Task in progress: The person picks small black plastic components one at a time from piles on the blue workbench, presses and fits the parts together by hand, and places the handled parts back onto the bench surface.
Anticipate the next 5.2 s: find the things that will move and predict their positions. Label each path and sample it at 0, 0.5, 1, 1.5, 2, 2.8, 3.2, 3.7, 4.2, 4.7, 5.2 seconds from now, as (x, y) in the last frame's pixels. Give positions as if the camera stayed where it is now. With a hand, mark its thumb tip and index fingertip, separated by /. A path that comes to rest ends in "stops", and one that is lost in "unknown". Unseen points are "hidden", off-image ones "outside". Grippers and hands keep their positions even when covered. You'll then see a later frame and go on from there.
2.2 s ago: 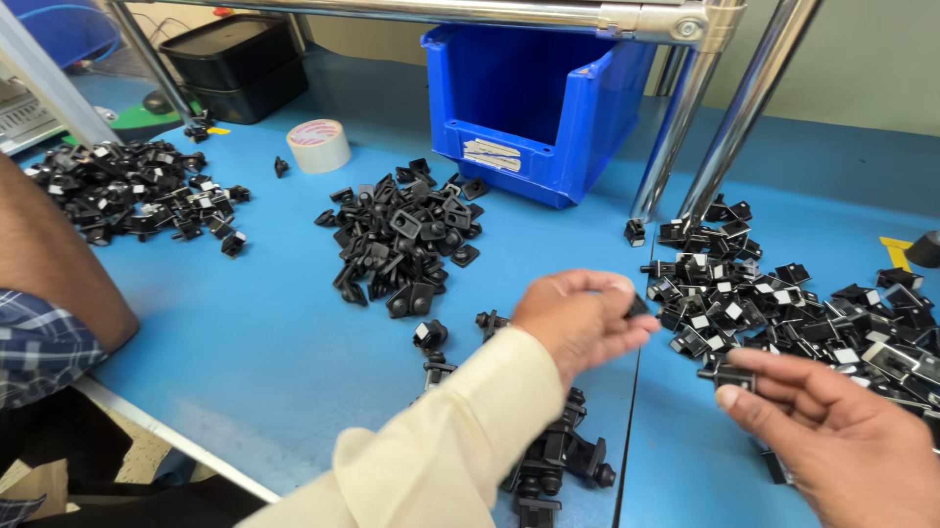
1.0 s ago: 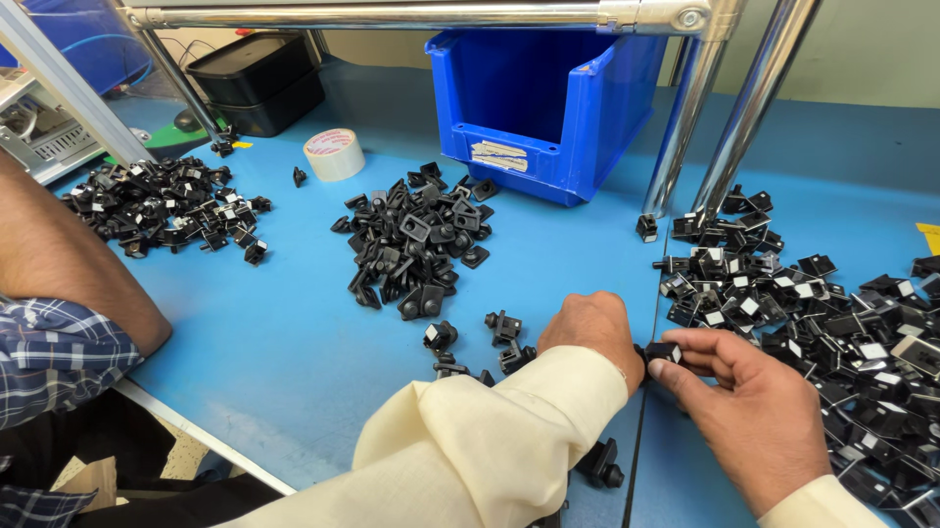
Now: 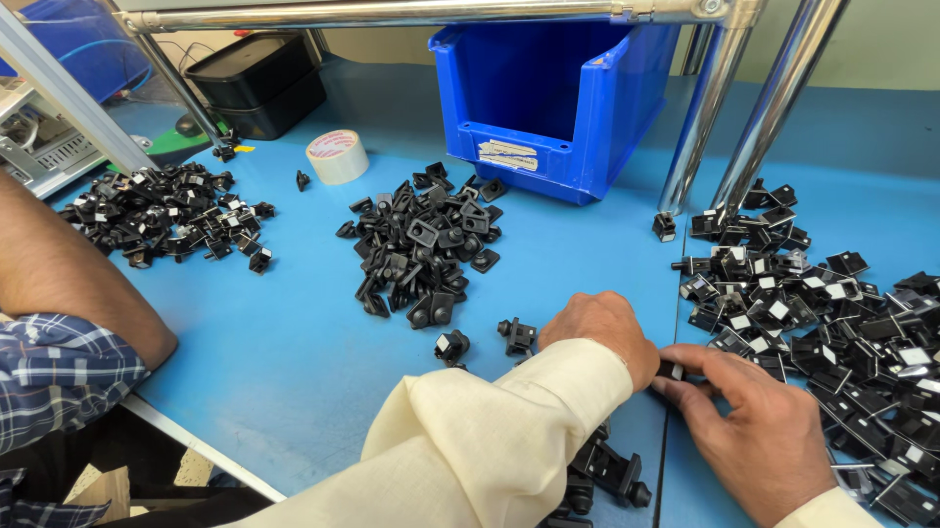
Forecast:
black plastic clip with white patch: (671, 370) (662, 354) (663, 348) (657, 353) (681, 345) (717, 329) (699, 344) (706, 371) (702, 361) (710, 374) (712, 367)
black rubber cap: (650, 354) (643, 356) (646, 353) (643, 355) (659, 347) (690, 330) (682, 345) (694, 377) (687, 365) (699, 380) (696, 372)
left hand: (648, 363)/(617, 354) (669, 382)/(610, 375) (680, 383)/(624, 385) (645, 374)/(615, 373) (681, 369)/(645, 331) (703, 375)/(672, 334) (712, 374)/(684, 395) (691, 375)/(677, 409) (681, 361)/(686, 358) (704, 342)/(697, 364) (728, 371)/(723, 371)
right hand: (670, 383)/(672, 345) (678, 370)/(664, 344) (673, 351)/(663, 338) (654, 364)/(666, 339) (699, 367)/(697, 332) (723, 345)/(722, 307) (720, 348)/(717, 340) (716, 368)/(712, 348) (751, 351)/(729, 351) (733, 372)/(723, 383) (754, 368)/(731, 372)

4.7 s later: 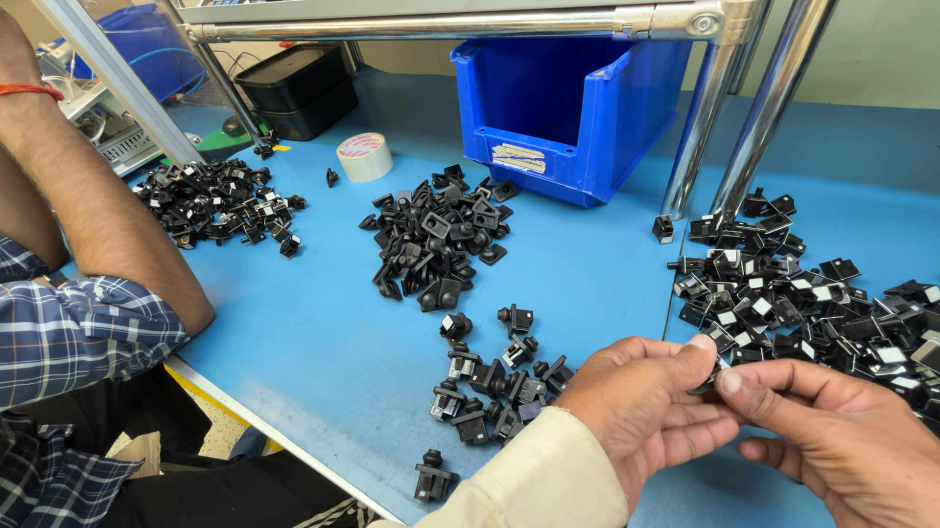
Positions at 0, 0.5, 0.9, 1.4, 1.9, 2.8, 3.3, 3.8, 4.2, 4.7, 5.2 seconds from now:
black plastic clip with white patch: (711, 378) (713, 373) (718, 382) (722, 393) (738, 408) (761, 426) (781, 444) (796, 434) (805, 431) (821, 452) (841, 441)
black rubber cap: (699, 384) (697, 377) (712, 384) (701, 396) (720, 406) (737, 420) (756, 436) (788, 430) (785, 424) (786, 425) (834, 433)
left hand: (701, 342)/(695, 366) (725, 374)/(723, 376) (702, 369)/(709, 380) (731, 415)/(709, 396) (773, 416)/(718, 377) (777, 434)/(762, 417) (806, 453)/(782, 438) (785, 412)/(775, 420) (840, 441)/(822, 428) (837, 432)/(817, 428) (831, 401)/(829, 421)
right hand: (736, 380)/(727, 391) (758, 377)/(735, 381) (777, 368)/(735, 392) (763, 383)/(733, 407) (773, 415)/(754, 436) (809, 433)/(795, 445) (838, 464)/(845, 468) (880, 460)/(843, 478) (844, 464)/(846, 460) (859, 470)/(862, 475) (877, 457)/(872, 446)

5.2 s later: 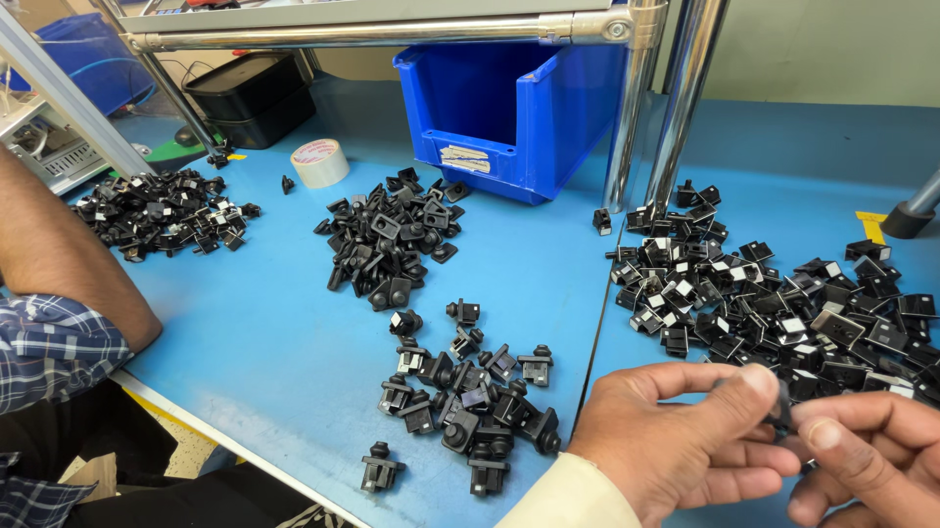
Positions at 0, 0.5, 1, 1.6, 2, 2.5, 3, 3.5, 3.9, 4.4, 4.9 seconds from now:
black plastic clip with white patch: (780, 414) (789, 417) (776, 422) (828, 447) (836, 465) (842, 464) (882, 480) (824, 398) (836, 394) (835, 403) (826, 404)
black rubber cap: (774, 406) (770, 411) (761, 418) (772, 423) (773, 435) (786, 450) (812, 446) (797, 390) (816, 373) (817, 386) (811, 396)
left hand: (757, 374)/(760, 393) (806, 433)/(787, 397) (786, 438)/(790, 407) (814, 437)/(803, 426) (819, 443)/(790, 433) (841, 462)/(806, 450) (853, 457)/(827, 453) (842, 410)/(820, 369) (870, 429)/(822, 342) (888, 441)/(850, 365) (853, 422)/(854, 384)
right hand: (817, 427)/(814, 418) (823, 456)/(822, 443) (807, 464)/(813, 468) (843, 455)/(844, 459) (844, 456)/(845, 457) (853, 458)/(851, 453) (867, 457)/(864, 448) (880, 451)/(877, 437) (899, 419)/(895, 404) (892, 415)/(883, 425) (868, 444)/(870, 436)

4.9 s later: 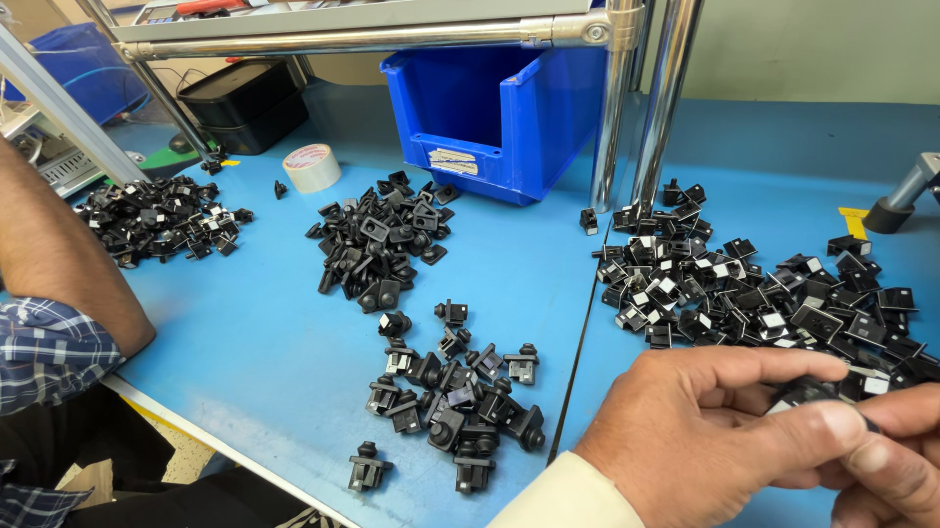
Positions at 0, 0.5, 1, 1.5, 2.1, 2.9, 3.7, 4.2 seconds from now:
black plastic clip with white patch: (815, 399) (804, 426) (793, 453) (838, 458) (866, 468) (826, 440) (821, 423) (818, 412)
black rubber cap: (801, 392) (790, 418) (778, 445) (809, 446) (828, 460) (796, 434) (814, 394) (794, 412)
left hand: (834, 415)/(838, 377) (819, 445)/(802, 404) (849, 485)/(820, 453) (877, 481)/(823, 463) (897, 480)/(838, 470) (870, 462)/(826, 448) (867, 399)/(849, 408) (857, 421)/(818, 418)
right hand: (860, 438)/(863, 431) (830, 469)/(847, 461) (838, 498)/(849, 479) (850, 466)/(873, 468) (853, 456)/(858, 455) (880, 452)/(859, 445) (915, 447)/(864, 431) (869, 433)/(827, 435)

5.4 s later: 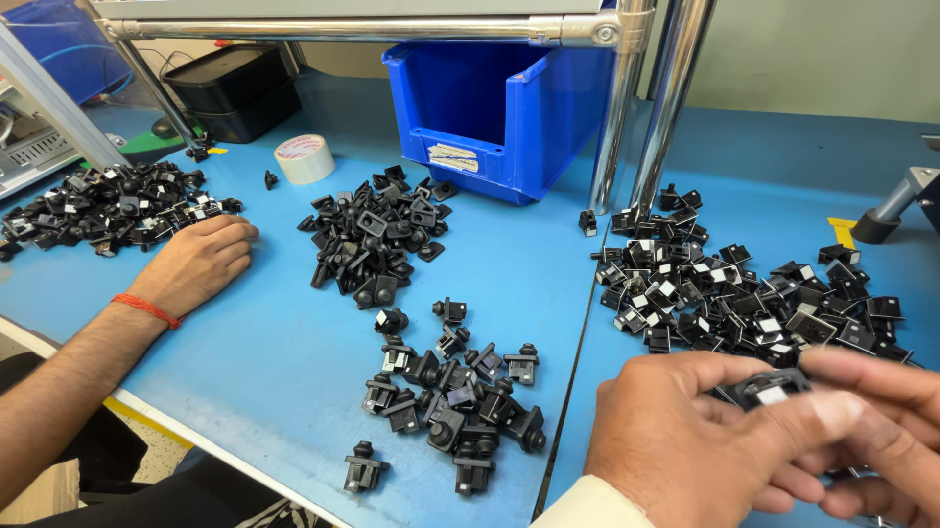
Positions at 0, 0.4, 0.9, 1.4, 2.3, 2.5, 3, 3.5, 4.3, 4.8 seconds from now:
black plastic clip with white patch: (773, 390) (765, 389) (770, 399) (754, 399) (731, 400) (734, 407) (733, 401) (742, 417) (743, 428) (770, 457)
black rubber cap: (755, 387) (748, 384) (752, 400) (736, 397) (725, 395) (728, 401) (725, 395) (734, 409) (717, 411) (730, 432)
left hand: (825, 410)/(766, 392) (756, 425)/(752, 375) (773, 428)/(740, 383) (749, 419)/(730, 381) (709, 378)/(717, 375) (709, 377)/(722, 376) (702, 366)/(721, 383) (711, 388)/(734, 393) (726, 414)/(747, 409) (739, 426)/(742, 426)
right hand: (852, 411)/(840, 370) (838, 406)/(823, 373) (815, 412)/(811, 403) (798, 421)/(793, 414) (746, 416)/(753, 414) (751, 420)/(762, 419) (753, 419)/(763, 423) (746, 435)/(755, 432) (762, 456)/(762, 453) (812, 460)/(811, 465)

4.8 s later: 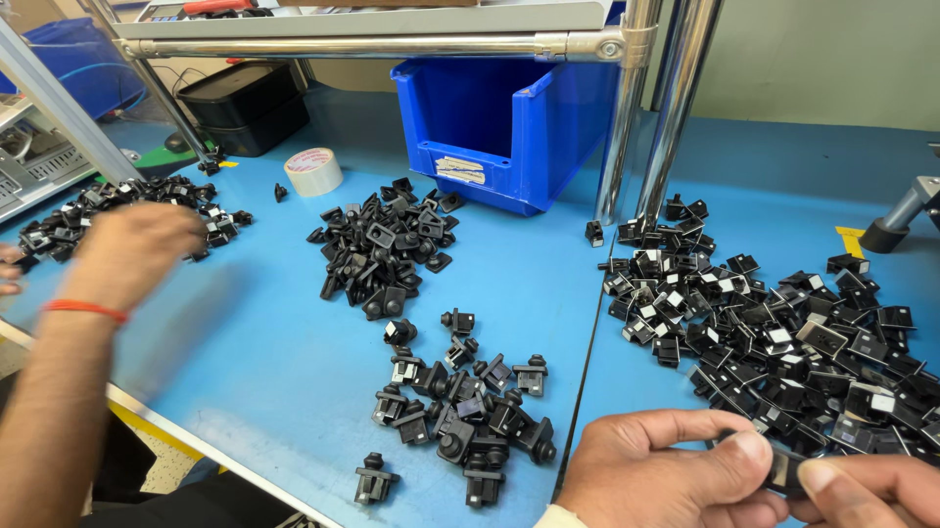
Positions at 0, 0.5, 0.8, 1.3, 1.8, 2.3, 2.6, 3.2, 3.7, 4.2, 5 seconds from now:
black plastic clip with white patch: (783, 469) (809, 476) (806, 480) (834, 481) (809, 453) (793, 440) (815, 438) (811, 421) (799, 422) (775, 420) (769, 429)
black rubber cap: (742, 443) (785, 466) (785, 473) (817, 465) (776, 429) (775, 440) (791, 430) (775, 405) (764, 406) (760, 407) (749, 424)
left hand: (751, 438)/(753, 438) (766, 440)/(772, 450) (758, 441)/(768, 454) (797, 456)/(801, 449) (801, 448)/(788, 414) (834, 467)/(798, 433) (833, 452)/(812, 424) (798, 425)/(784, 390) (774, 414)/(763, 393) (790, 445)/(767, 387) (795, 463)/(753, 415)
right hand: (827, 472)/(825, 478) (855, 474)/(841, 471) (855, 489)/(853, 484) (859, 493)/(847, 473) (874, 488)/(853, 458) (864, 479)/(842, 439) (876, 471)/(849, 430) (862, 465)/(855, 421) (834, 460)/(836, 425) (831, 440)/(836, 418) (828, 426)/(827, 422)

